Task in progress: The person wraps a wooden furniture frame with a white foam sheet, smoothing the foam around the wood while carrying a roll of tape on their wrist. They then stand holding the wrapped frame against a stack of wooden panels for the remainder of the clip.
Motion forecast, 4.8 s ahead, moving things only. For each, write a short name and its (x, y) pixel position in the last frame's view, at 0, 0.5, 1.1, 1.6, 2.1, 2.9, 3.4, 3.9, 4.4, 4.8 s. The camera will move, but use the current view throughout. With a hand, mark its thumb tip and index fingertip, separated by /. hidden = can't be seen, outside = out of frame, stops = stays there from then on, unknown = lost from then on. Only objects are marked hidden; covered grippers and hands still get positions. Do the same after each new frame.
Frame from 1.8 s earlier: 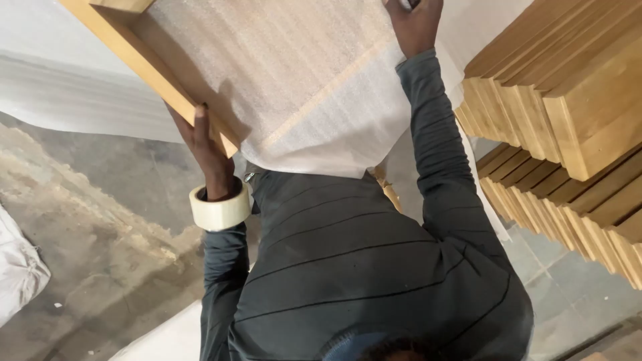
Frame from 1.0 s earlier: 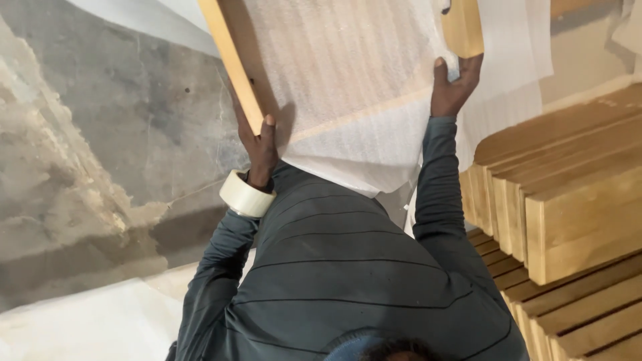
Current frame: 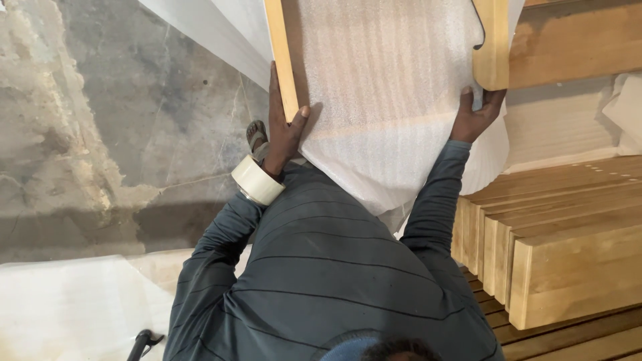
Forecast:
wooden furniture frame: (386, 60) (387, 70) (375, 62) (370, 59) (392, 61) (408, 84) (439, 82) (457, 90) (454, 97) (451, 94)
white foam sheet: (391, 100) (388, 109) (386, 106) (435, 113) (450, 102) (436, 110) (451, 106) (428, 102) (420, 104) (417, 101)
left hand: (309, 106)/(274, 64) (312, 108)/(283, 66) (304, 105)/(281, 72) (306, 103)/(282, 64) (326, 111)/(289, 48) (361, 180)/(337, 179) (349, 177)/(360, 164) (369, 49)/(350, 62) (367, 53)/(357, 74) (365, 55)/(354, 73)
right hand: (466, 89)/(503, 73) (488, 97)/(494, 78) (493, 134)/(491, 120) (494, 160)/(504, 124) (401, 168)/(386, 88) (307, 153)/(341, 69) (356, 134)/(358, 96) (373, 155)/(369, 122) (371, 149)/(377, 122) (368, 150)/(376, 124)

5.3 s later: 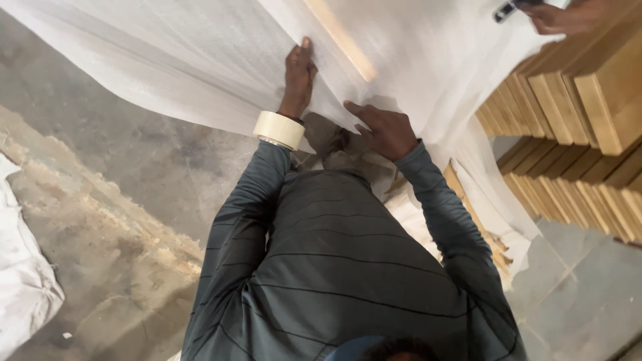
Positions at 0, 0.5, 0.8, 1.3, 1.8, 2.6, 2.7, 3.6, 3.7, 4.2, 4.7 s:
wooden furniture frame: (401, 30) (382, 38) (382, 34) (376, 37) (388, 30) (407, 16) (405, 14) (407, 5) stops
white foam sheet: (376, 55) (368, 60) (372, 56) (381, 71) (393, 70) (416, 58) (414, 56) (418, 42) stops
black metal pipe with bracket: (522, 5) (522, 5) (522, 5) (522, 5) (522, 5) outside outside outside outside outside outside
left hand: (306, 41)/(305, 64) (295, 39)/(298, 61) (288, 39)/(294, 58) (292, 43)/(309, 44) (295, 44)/(311, 50) (302, 43)/(320, 38) stops
right hand: (357, 126)/(347, 99) (352, 126)/(341, 100) (348, 134)/(339, 101) (440, 48)/(452, 25) (457, 52)/(477, 28) outside outside outside outside outside outside

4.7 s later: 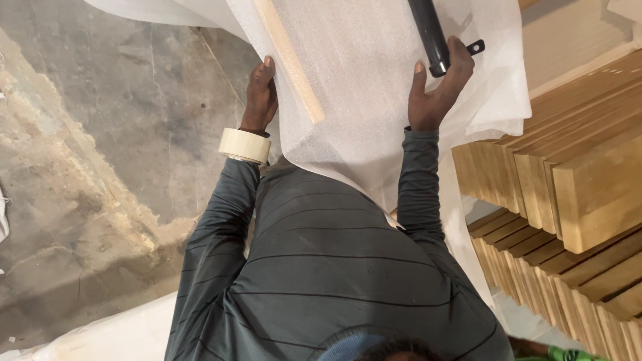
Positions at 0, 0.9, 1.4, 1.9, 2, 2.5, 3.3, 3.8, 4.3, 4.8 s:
wooden furniture frame: (366, 50) (332, 54) (306, 53) (307, 55) (308, 54) (303, 39) (306, 33) (311, 37) (315, 48) (318, 56)
white foam sheet: (371, 85) (351, 74) (333, 78) (331, 79) (329, 77) (322, 79) (326, 79) (331, 76) (334, 81) (336, 83)
black metal pipe with bracket: (428, 30) (338, 32) stops
left hand: (266, 60)/(286, 60) (228, 70)/(250, 60) (202, 71)/(226, 63) (203, 69)/(225, 59) (203, 69)/(226, 60) (207, 77)/(230, 78) (210, 75)/(235, 70) stops
right hand: (419, 62)/(450, 40) (308, 120)/(317, 92) (237, 151)/(224, 111) (234, 144)/(222, 107) (235, 145)/(222, 106) (234, 149)/(221, 114) (238, 143)/(228, 106) (238, 143)/(227, 108) (240, 145)/(229, 108) (243, 143)/(232, 108)

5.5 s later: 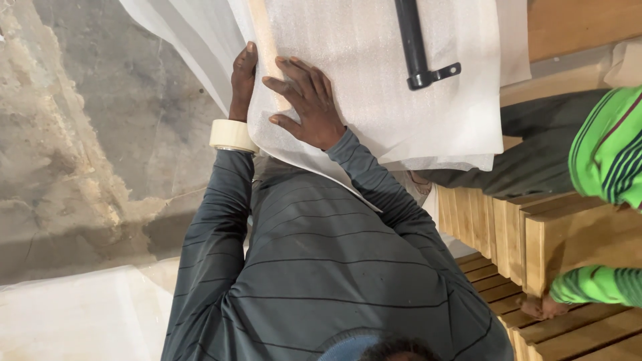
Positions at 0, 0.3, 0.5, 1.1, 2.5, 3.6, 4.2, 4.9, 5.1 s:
wooden furniture frame: (361, 50) (363, 50) (362, 50) (358, 51) (345, 43) (338, 47) outside outside outside
white foam sheet: (371, 85) (373, 85) (372, 80) (374, 83) (348, 66) (340, 71) (315, 24) (324, 20) (327, 18)
left hand: (248, 44)/(272, 45) (248, 45)/(271, 41) (247, 44)/(269, 39) (250, 42)/(273, 36) (249, 29)/(267, 41) (249, 37)/(267, 37) (245, 28)/(265, 28) (248, 27)/(266, 26) (254, 28)/(269, 24)
right hand: (267, 120)/(267, 80) (268, 119)/(267, 79) (267, 118)/(267, 79) (269, 118)/(268, 78) (257, 97)/(267, 66) (265, 91)/(274, 67) (264, 85)/(273, 63) (268, 84)/(277, 62) (271, 84)/(279, 60)

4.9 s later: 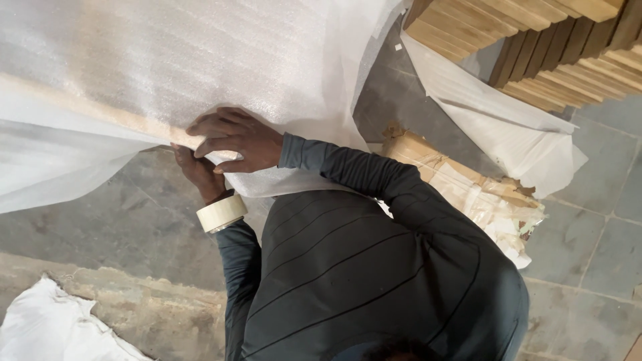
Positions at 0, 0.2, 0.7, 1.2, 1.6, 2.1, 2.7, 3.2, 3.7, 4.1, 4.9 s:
wooden furniture frame: (160, 60) (162, 54) (165, 46) (161, 48) (162, 41) (164, 42) (163, 41) (162, 46) (164, 43) (162, 42) (159, 49)
white foam sheet: (196, 80) (196, 76) (198, 70) (193, 73) (200, 63) (197, 63) (196, 71) (194, 75) (197, 72) (196, 71) (193, 76)

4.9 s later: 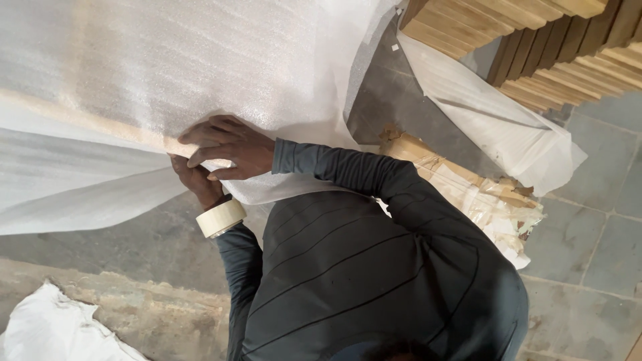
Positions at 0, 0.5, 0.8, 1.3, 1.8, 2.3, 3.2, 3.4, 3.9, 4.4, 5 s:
wooden furniture frame: (150, 65) (174, 80) (208, 84) (222, 86) (221, 78) (216, 70) (195, 40) (191, 27) (200, 12) (205, 9) outside
white foam sheet: (186, 90) (202, 95) (230, 97) (245, 90) (253, 86) (249, 84) (238, 53) (236, 40) (245, 33) (250, 34) (259, 26)
left hand: (170, 155)/(177, 134) (177, 159)/(183, 142) (182, 157)/(189, 137) (177, 155)/(190, 136) (182, 154)/(194, 136) (184, 158)/(195, 140) (200, 149)/(218, 135) (203, 143)/(221, 133) (231, 144)/(246, 146) (238, 194)/(248, 191) (253, 196)/(261, 192)
right hand: (210, 180)/(191, 167) (212, 185)/(196, 171) (218, 187)/(202, 173) (221, 184)/(203, 170) (222, 185)/(204, 171) (224, 186)/(206, 170) (147, 123)/(121, 122) (149, 101)/(124, 112) (167, 87)/(145, 107) (177, 88)/(154, 106) (179, 83)/(155, 101)

